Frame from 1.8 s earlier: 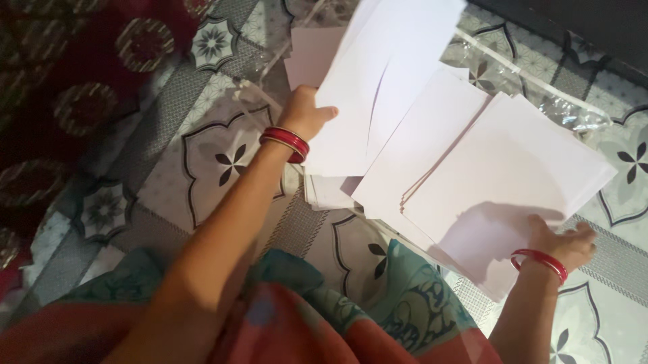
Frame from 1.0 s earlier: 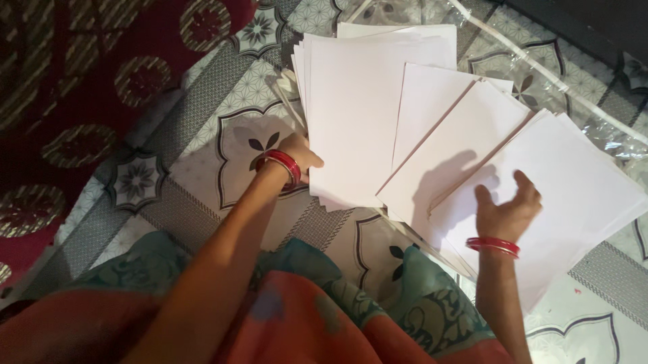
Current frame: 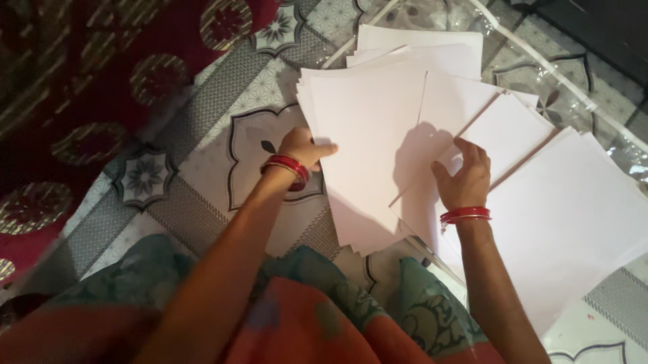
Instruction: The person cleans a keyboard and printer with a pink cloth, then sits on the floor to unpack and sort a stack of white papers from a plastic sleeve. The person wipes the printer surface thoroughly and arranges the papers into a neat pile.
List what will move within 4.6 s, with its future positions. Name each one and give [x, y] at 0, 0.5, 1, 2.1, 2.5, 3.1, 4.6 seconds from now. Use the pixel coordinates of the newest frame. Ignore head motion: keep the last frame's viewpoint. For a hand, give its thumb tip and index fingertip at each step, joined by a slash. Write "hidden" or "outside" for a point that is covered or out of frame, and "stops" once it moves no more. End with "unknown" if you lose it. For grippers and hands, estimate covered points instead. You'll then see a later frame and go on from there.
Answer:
loose bunch of white papers: [370, 152] [369, 148] [357, 110] [553, 166] stops
thick stack of white papers: [440, 59] [440, 59] [440, 59] [440, 59] [412, 119] [408, 108] [412, 111]
left hand: [332, 150]/[322, 151] [338, 147]/[334, 151] [315, 133]/[314, 128] [400, 138]/[395, 120] [384, 103]/[369, 94] [396, 121]/[372, 96] [386, 115]/[404, 112]
right hand: [434, 165]/[455, 141] [434, 176]/[450, 154] [437, 179]/[455, 155] [596, 223]/[640, 218] [440, 184]/[456, 159] [411, 166]/[425, 138] [407, 141]/[406, 138]

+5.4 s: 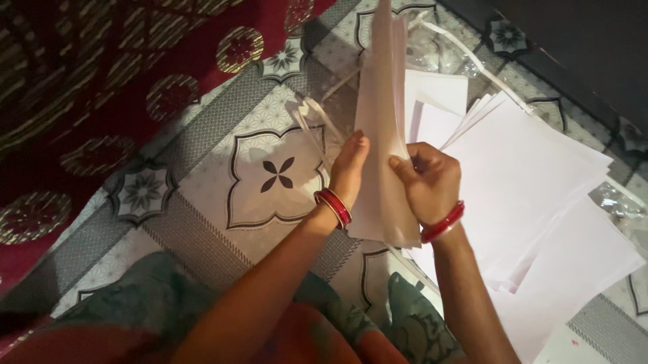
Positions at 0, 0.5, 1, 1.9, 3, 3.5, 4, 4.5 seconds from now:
loose bunch of white papers: [516, 187] [516, 187] [516, 187] [506, 175] [490, 168] stops
thick stack of white papers: [385, 136] [405, 170] [311, 193] [318, 179] stops
thin set of white sheets: hidden hidden hidden [516, 186] [570, 255] stops
left hand: [361, 141]/[361, 133] [338, 155]/[341, 146] [260, 172]/[252, 166] [433, 177]/[422, 155] [418, 194]/[419, 156] [413, 197]/[417, 160] [416, 203]/[423, 162] [423, 207]/[429, 167]
right hand: [394, 159]/[395, 158] [458, 199]/[461, 197] [375, 249]/[371, 244] [504, 209]/[523, 211] [451, 213]/[466, 203] [420, 204]/[447, 195] [424, 212]/[460, 202] [420, 214]/[453, 187]

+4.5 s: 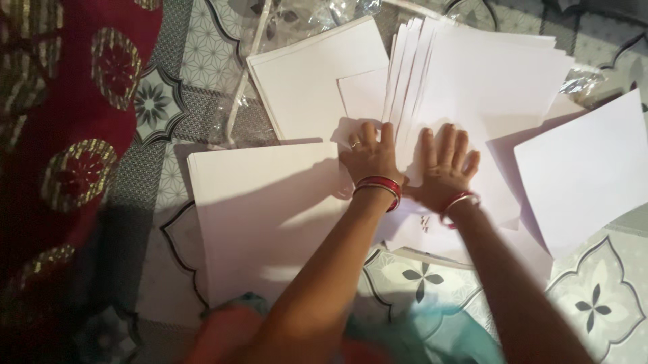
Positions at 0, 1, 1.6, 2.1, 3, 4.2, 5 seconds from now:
loose bunch of white papers: [471, 101] [487, 106] [429, 164] [452, 185] [439, 186] [447, 212] [624, 231]
left hand: [401, 181]/[388, 129] [410, 138]/[383, 139] [354, 226]/[345, 209] [349, 174]/[349, 175] [362, 187]/[363, 179] [355, 190]/[362, 181] [369, 185]/[360, 169]
right hand: [403, 185]/[430, 133] [479, 177]/[541, 168] [473, 203]/[472, 197] [505, 228]/[496, 220] [514, 221]/[528, 204] [509, 216]/[508, 210] [619, 269]/[621, 263]

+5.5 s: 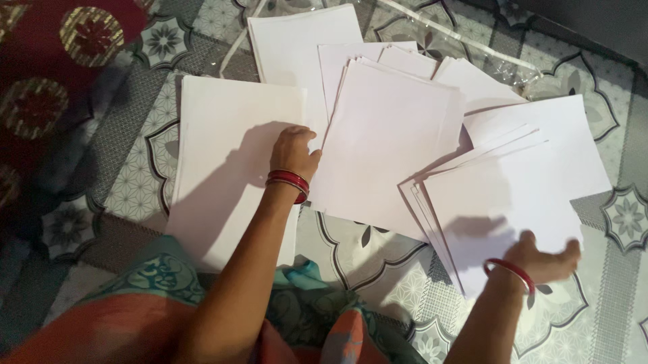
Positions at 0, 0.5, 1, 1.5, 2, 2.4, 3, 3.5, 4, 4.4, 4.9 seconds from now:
small bunch of white papers: [387, 142] [387, 142] [387, 142] [387, 142] [387, 142] [387, 142] [348, 152] [297, 218] [292, 222] [329, 242] [351, 251]
left hand: [319, 151]/[313, 135] [307, 180]/[310, 127] [304, 184]/[305, 129] [300, 188]/[304, 130] [300, 190]/[301, 132] [299, 180]/[304, 128] [291, 124]/[298, 132] [248, 196]/[248, 190] [226, 193]/[211, 190] [253, 220]/[251, 224] [271, 202]/[276, 207]
right hand: [527, 238]/[571, 243] [348, 219]/[358, 163] [345, 199]/[354, 157] [341, 194]/[352, 152] [334, 191]/[349, 148] [339, 185]/[351, 151] [329, 200]/[331, 200] [286, 255]/[291, 227] [346, 211]/[377, 184] [360, 209]/[394, 186] [353, 208]/[375, 185]

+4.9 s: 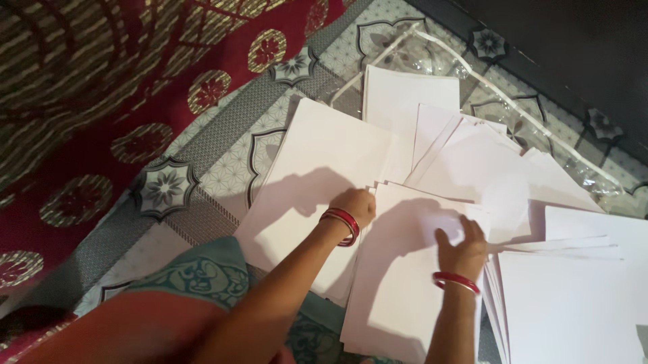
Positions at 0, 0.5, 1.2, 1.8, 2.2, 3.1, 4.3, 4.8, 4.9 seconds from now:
thick stack of white papers: [309, 187] [309, 187] [306, 181] [327, 203] stops
thin bunch of white sheets: [397, 106] [397, 106] [397, 106] [397, 106] [408, 102] [413, 93] outside [467, 77] [451, 92]
left hand: [370, 208]/[371, 215] [388, 166]/[390, 157] [388, 162]/[376, 130] [365, 115]/[365, 109] [372, 90]/[366, 99] [388, 106]/[384, 108] outside [401, 36]/[400, 45] [395, 58]/[394, 64]
right hand: [437, 232]/[462, 216] [391, 192]/[404, 171] [386, 197]/[398, 176] [387, 194]/[397, 176] [389, 189]/[399, 171] [389, 188]/[400, 169] [411, 206]/[442, 180] [510, 164]/[492, 159] [503, 173]/[487, 164]

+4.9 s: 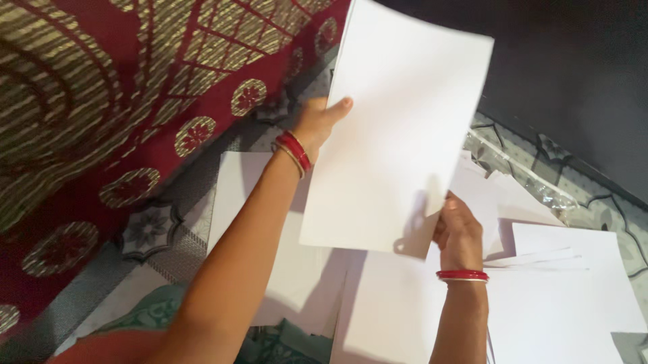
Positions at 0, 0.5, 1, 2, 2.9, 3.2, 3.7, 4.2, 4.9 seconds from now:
thin bunch of white sheets: [397, 131] [417, 200] [505, 188] [509, 177] stops
neat bunch of white sheets: [374, 139] [374, 139] [374, 139] [381, 157] [395, 154] [421, 136] [381, 102] [363, 146] [470, 262]
left hand: [350, 103]/[351, 108] [379, 167]/[370, 181] [389, 164]/[392, 177] [349, 153]/[351, 165] [371, 171]/[362, 174] [385, 148]/[380, 153] [345, 88]/[337, 100] [313, 132]/[314, 143] [405, 229]/[399, 230]
right hand: [449, 202]/[439, 194] [439, 242]/[441, 232] [489, 222]/[496, 215] [428, 243]/[418, 235] [423, 248]/[412, 235] [424, 245]/[411, 233] [422, 246]/[412, 237] [447, 246]/[423, 235] [488, 299]/[487, 292]

